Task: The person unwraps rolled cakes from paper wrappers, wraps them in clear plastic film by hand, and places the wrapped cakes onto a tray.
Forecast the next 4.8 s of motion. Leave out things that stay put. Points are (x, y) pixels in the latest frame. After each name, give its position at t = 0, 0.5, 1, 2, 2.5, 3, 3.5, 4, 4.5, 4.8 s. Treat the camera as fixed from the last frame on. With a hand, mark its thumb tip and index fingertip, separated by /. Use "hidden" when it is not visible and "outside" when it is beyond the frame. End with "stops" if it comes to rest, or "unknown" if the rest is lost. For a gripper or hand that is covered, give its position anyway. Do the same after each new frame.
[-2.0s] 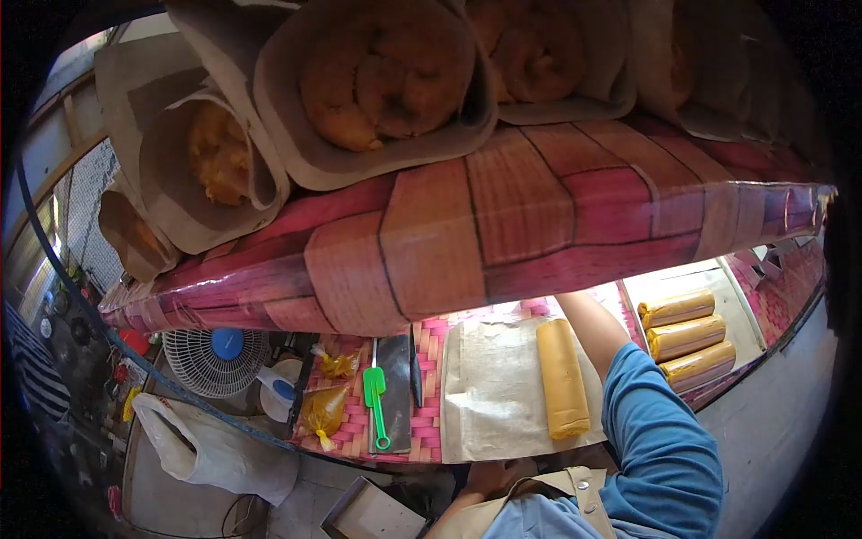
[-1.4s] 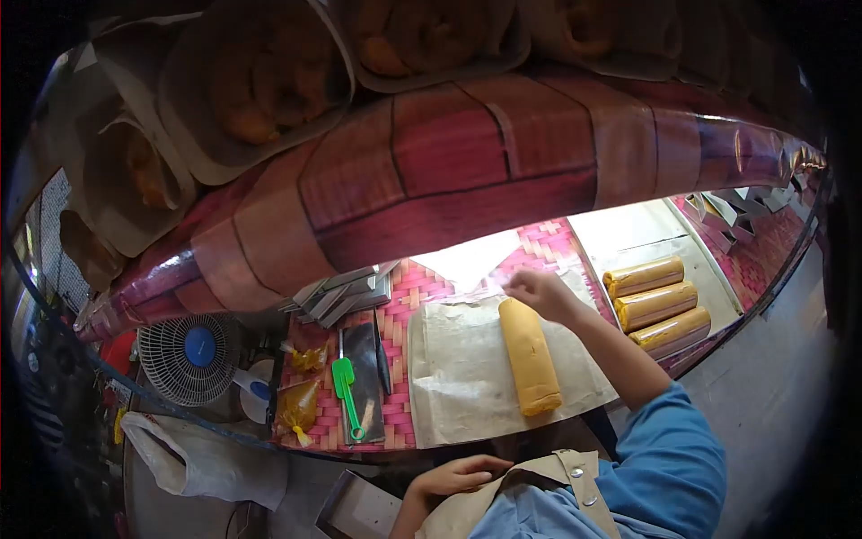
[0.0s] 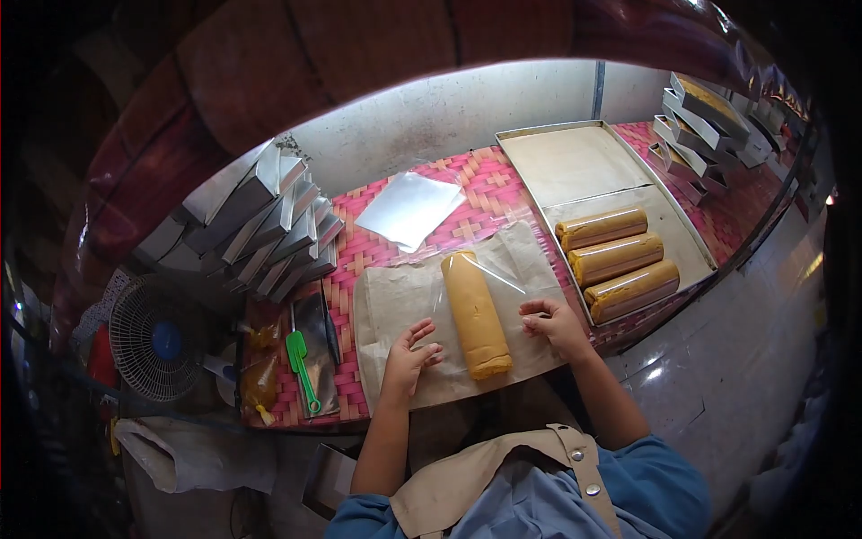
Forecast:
yellow rolled cake: (475, 315) (475, 315) (474, 315) (499, 303) (568, 237) (605, 174) (584, 198) stops
clear plastic film sheet: (480, 299) (474, 304) (473, 310) (500, 300) (569, 234) (606, 173) (585, 197) stops
yellow rolled cake: hidden hidden hidden hidden hidden outside outside outside outside (648, 0)
left hand: (436, 347)/(429, 321) (445, 339)/(437, 312) (446, 296)/(453, 292) (476, 286)/(470, 273) (502, 326)/(510, 318) (521, 382)/(527, 356) (514, 384)/(520, 357) (514, 386)/(521, 357) (532, 385)/(527, 354) (543, 378)/(538, 358)
right hand: (527, 318)/(523, 309) (526, 308)/(520, 295) (483, 297)/(479, 287) (517, 270)/(493, 276) (609, 201)/(576, 197) (586, 178)/(578, 153) (589, 211)/(575, 202) (574, 212)/(565, 209) (656, 170)/(654, 158) unknown

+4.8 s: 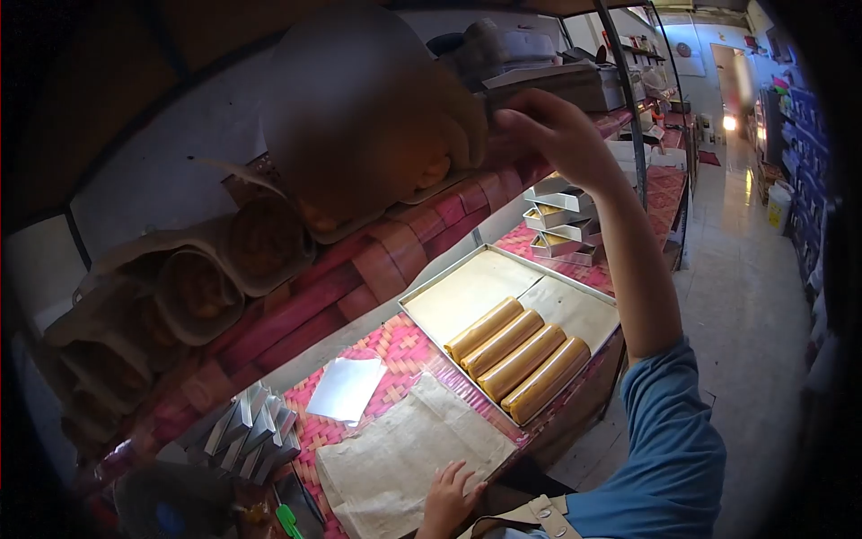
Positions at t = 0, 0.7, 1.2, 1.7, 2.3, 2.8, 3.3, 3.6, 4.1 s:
yellow rolled cake: (428, 159) hidden hidden hidden hidden (403, 460) stops
brown paper wrapper: (444, 141) (649, 208) (563, 369) (428, 446) (446, 437) (419, 468) stops
left hand: (482, 484)/(471, 470) (567, 314)/(559, 247) (507, 406)/(480, 397) (404, 447)/(376, 436) (433, 429)/(426, 413) (333, 503)/(330, 496) (338, 505)/(330, 492) (370, 513)/(362, 504) (366, 516)/(357, 507)
right hand: (499, 127)/(513, 122) (747, 244)/(732, 199) (652, 367)/(640, 360) (430, 432)/(415, 443) (460, 417)/(464, 405) (460, 419)/(470, 416) (437, 403)/(440, 394) (355, 420)/(355, 417) (350, 420)/(347, 414)

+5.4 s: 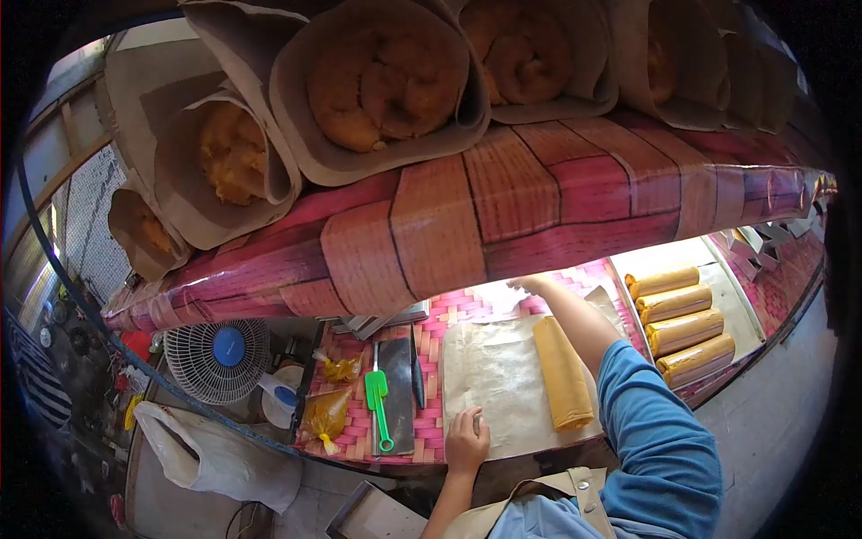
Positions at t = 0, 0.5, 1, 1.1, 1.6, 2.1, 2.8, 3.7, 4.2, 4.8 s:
clear plastic film sheet: hidden (501, 284) (547, 353) (554, 355) (574, 356) (583, 354) (561, 361) (555, 354) (555, 355) (559, 365)
left hand: (481, 421)/(477, 409) (481, 421)/(479, 410) (500, 394)/(491, 386) (499, 380)/(495, 371) (589, 359)/(571, 330) (589, 342)/(581, 338) (538, 374)/(539, 354) (529, 398)/(519, 366) (529, 397)/(523, 372) (565, 373)/(556, 360)
right hand: (505, 287)/(511, 287) (517, 263)/(517, 262) (592, 389)/(594, 383) (601, 398)/(604, 393) (608, 404)/(610, 399) (608, 406)/(605, 401) (607, 395)/(607, 381) (602, 362)/(599, 351) (598, 365)/(595, 357) (574, 372)/(572, 357)

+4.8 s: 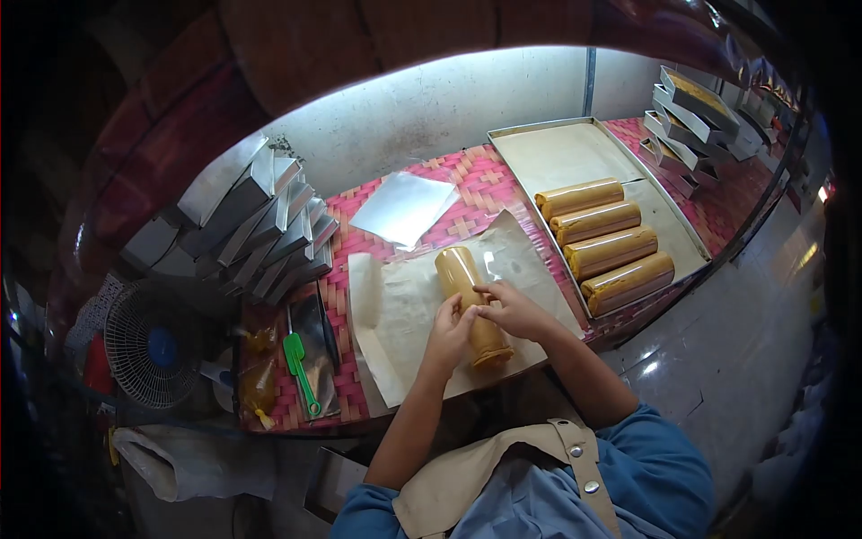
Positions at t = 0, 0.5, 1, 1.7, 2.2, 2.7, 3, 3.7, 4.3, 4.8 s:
yellow rolled cake: (471, 307) (475, 308) (491, 299) (658, 200) (664, 225) stops
clear plastic film sheet: (469, 299) (473, 303) (490, 296) (657, 200) (663, 226) stops
brown paper wrapper: hidden hidden hidden hidden outside outside outside outside (806, 214) (550, 273)
left hand: (469, 309)/(461, 295) (462, 296)/(462, 291) (484, 299)/(470, 276) (412, 335)/(405, 312) (389, 331)/(405, 315) (402, 329)/(421, 313) (400, 340)/(418, 320) (544, 319)/(547, 262) unknown
right hand: (479, 307)/(477, 290) (479, 278)/(476, 287) (495, 272)/(479, 280) (665, 179)/(650, 180) (657, 209)/(654, 218) (650, 214)/(652, 219) (645, 224)/(652, 219) outside (809, 296)/(807, 266) (607, 296)/(580, 283)

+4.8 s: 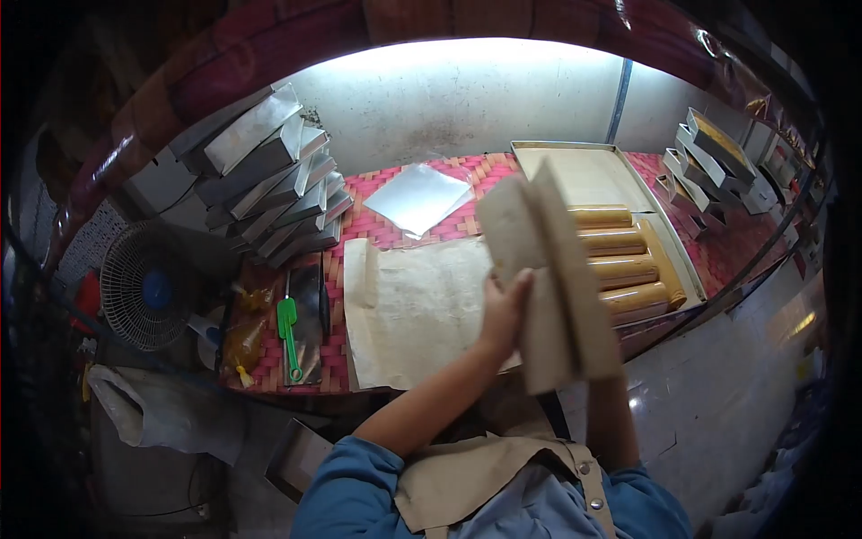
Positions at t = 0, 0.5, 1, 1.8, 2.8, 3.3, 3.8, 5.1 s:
brown paper wrapper: (550, 280) (477, 293) (475, 295) (447, 312) (439, 306) stops
clear plastic film sheet: hidden hidden hidden hidden hidden (415, 216) (452, 254) (473, 277)
left hand: (526, 272)/(511, 267) (487, 293)/(475, 267) (444, 273)/(445, 256) (352, 337)/(351, 316) unknown
right hand: (600, 307)/(577, 292) (538, 273)/(521, 269) (522, 290)/(534, 281) (531, 291)/(542, 286) (414, 225)/(416, 214) (420, 196)/(424, 194) (495, 291)/(485, 284) (507, 301)/(502, 287)

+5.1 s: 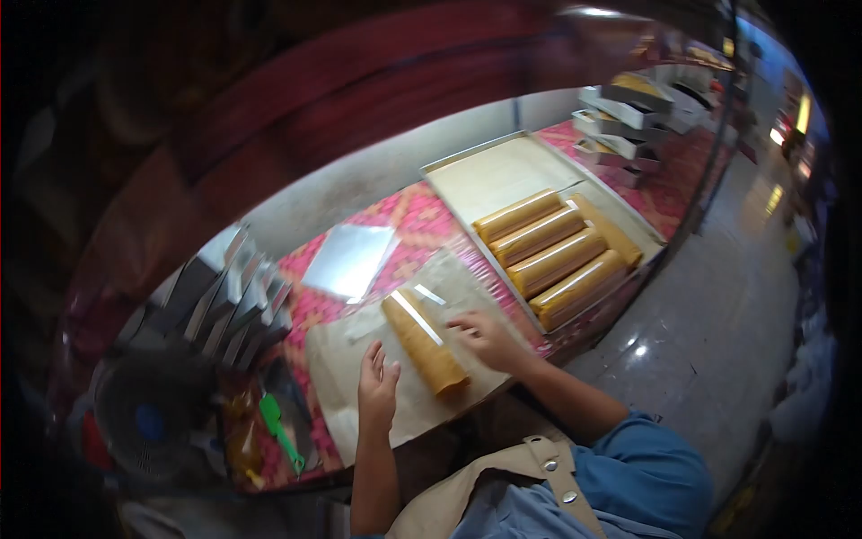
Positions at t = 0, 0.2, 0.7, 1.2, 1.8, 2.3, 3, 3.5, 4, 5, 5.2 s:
yellow rolled cake: (424, 344) (432, 348) (421, 347) (437, 338) (558, 239) (629, 206) (626, 215) (622, 204) (622, 204) hidden hidden
clear plastic film sheet: (415, 327) (430, 332) (420, 342) (437, 338) (560, 238) (629, 205) (626, 214) (622, 204) (622, 204) hidden hidden
rolled cake in brown paper: outside outside outside outside outside outside outside outside outside (692, 236) (679, 253)
left hand: (397, 366)/(380, 343) (408, 352)/(404, 332) (393, 330)/(399, 326) (422, 331)/(408, 312) (476, 336)/(480, 316) (396, 387)/(387, 368) (402, 374)/(389, 353) (335, 390)/(341, 371) (471, 416)/(464, 385) unknown
right hand: (456, 338)/(447, 326) (408, 344)/(410, 330) (409, 317)/(415, 326) (422, 312)/(412, 312) (574, 209)/(544, 220) (611, 195)/(623, 181) (605, 206)/(608, 213) (606, 205)/(617, 192) outside/(623, 18) (784, 443)/(802, 374) (790, 443)/(813, 338)

